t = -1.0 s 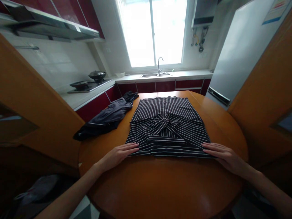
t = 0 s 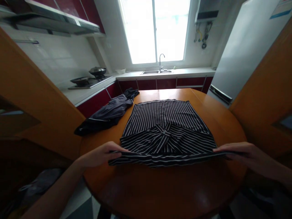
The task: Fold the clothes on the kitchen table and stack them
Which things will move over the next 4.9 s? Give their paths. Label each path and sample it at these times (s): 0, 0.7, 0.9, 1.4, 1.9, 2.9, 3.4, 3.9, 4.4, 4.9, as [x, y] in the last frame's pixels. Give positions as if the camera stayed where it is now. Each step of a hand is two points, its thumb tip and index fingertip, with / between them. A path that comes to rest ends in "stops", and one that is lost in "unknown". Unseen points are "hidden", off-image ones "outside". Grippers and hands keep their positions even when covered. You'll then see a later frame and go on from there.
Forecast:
black and white striped shirt: [165, 133] [164, 124] [164, 122] [164, 121] stops
right hand: [226, 156]/[216, 151] [194, 121]/[195, 122] [192, 115]/[194, 116] [189, 114]/[191, 115] [188, 114]/[189, 115] [162, 129]/[160, 121] [178, 118]/[180, 114] [163, 129]/[160, 122] [160, 133]/[159, 126] [160, 134]/[158, 126]

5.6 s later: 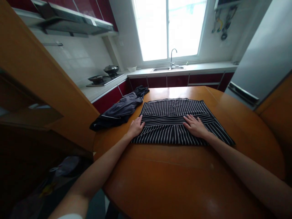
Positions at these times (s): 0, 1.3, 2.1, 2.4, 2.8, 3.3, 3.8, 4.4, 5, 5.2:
left hand: [144, 122]/[143, 116] [159, 129]/[158, 121] [163, 140]/[167, 128] [161, 137]/[165, 127] [147, 125]/[148, 120] [145, 119]/[145, 118] [145, 119]/[145, 117] [149, 140]/[153, 129] [133, 135]/[143, 131] [133, 134]/[141, 131]
right hand: [184, 123]/[183, 117] [185, 122]/[186, 116] [179, 128]/[176, 120] [184, 126]/[184, 118] unknown

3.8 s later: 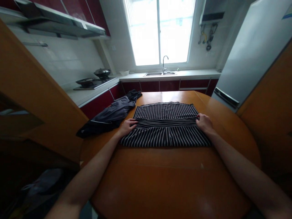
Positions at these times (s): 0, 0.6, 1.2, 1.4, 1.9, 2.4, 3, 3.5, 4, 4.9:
black and white striped shirt: [167, 124] [167, 125] [167, 125] [167, 124] [170, 138] [170, 152] [170, 151] [170, 148] [168, 137] [168, 137]
left hand: [138, 124]/[138, 122] [142, 146]/[146, 133] [125, 141]/[135, 136] [125, 140]/[134, 136] [115, 160]/[129, 156] [111, 171]/[123, 157] [137, 142]/[134, 141] [136, 134]/[134, 135] [169, 153]/[171, 140] [160, 177]/[161, 155]
right hand: [196, 118]/[196, 116] [187, 134]/[185, 125] [216, 141]/[204, 137] [216, 140]/[205, 136] [233, 161]/[219, 154] unknown

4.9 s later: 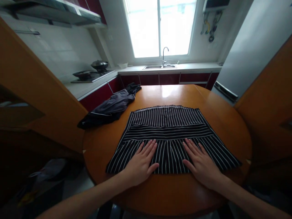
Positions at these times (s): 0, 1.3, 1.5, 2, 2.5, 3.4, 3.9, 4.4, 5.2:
black and white striped shirt: [168, 137] [168, 137] [168, 137] [168, 137] [166, 127] [167, 138] stops
left hand: [158, 164]/[159, 145] [142, 121]/[142, 116] [143, 117]/[142, 118] [139, 115]/[136, 115] [143, 107]/[138, 105] [120, 136]/[125, 136] [119, 139]/[124, 139] [146, 119]/[149, 116] [136, 127]/[131, 121]
right hand: [184, 160]/[182, 143] [188, 126]/[184, 120] [193, 115]/[190, 113] [193, 112]/[194, 112] [186, 104]/[191, 103] [213, 140]/[209, 140] [216, 138]/[211, 138] [193, 119]/[185, 115] [195, 125]/[202, 120]

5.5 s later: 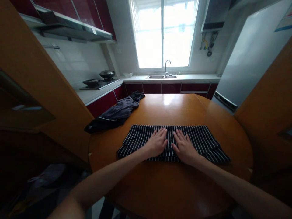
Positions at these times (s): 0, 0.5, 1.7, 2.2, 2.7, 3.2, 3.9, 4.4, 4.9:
black and white striped shirt: [171, 143] [171, 143] [171, 143] [169, 141] [167, 138] [165, 134] [159, 137] stops
left hand: [166, 140]/[167, 131] [178, 136]/[177, 127] [179, 139]/[176, 129] [180, 152]/[179, 139] [183, 133]/[180, 126] [166, 117]/[168, 116] [152, 130]/[152, 122] [149, 133]/[150, 124] [147, 132]/[148, 123]
right hand: [174, 143]/[174, 133] [186, 131]/[184, 126] [210, 134]/[212, 134] [207, 136]/[208, 135] unknown

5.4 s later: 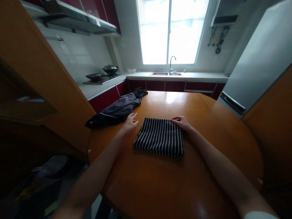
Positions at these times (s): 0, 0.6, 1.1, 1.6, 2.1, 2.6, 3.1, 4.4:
black and white striped shirt: [161, 136] [161, 136] [161, 136] [161, 136] [161, 136] [161, 136] [161, 136] [170, 135]
left hand: [142, 121]/[141, 113] [157, 128]/[156, 121] [158, 128]/[156, 121] unknown
right hand: [172, 120]/[172, 120] [172, 121]/[173, 121] [181, 147]/[178, 133] [185, 154]/[170, 141] [164, 133]/[161, 123] [177, 125]/[180, 121] [163, 142]/[162, 132] [189, 130]/[190, 131]

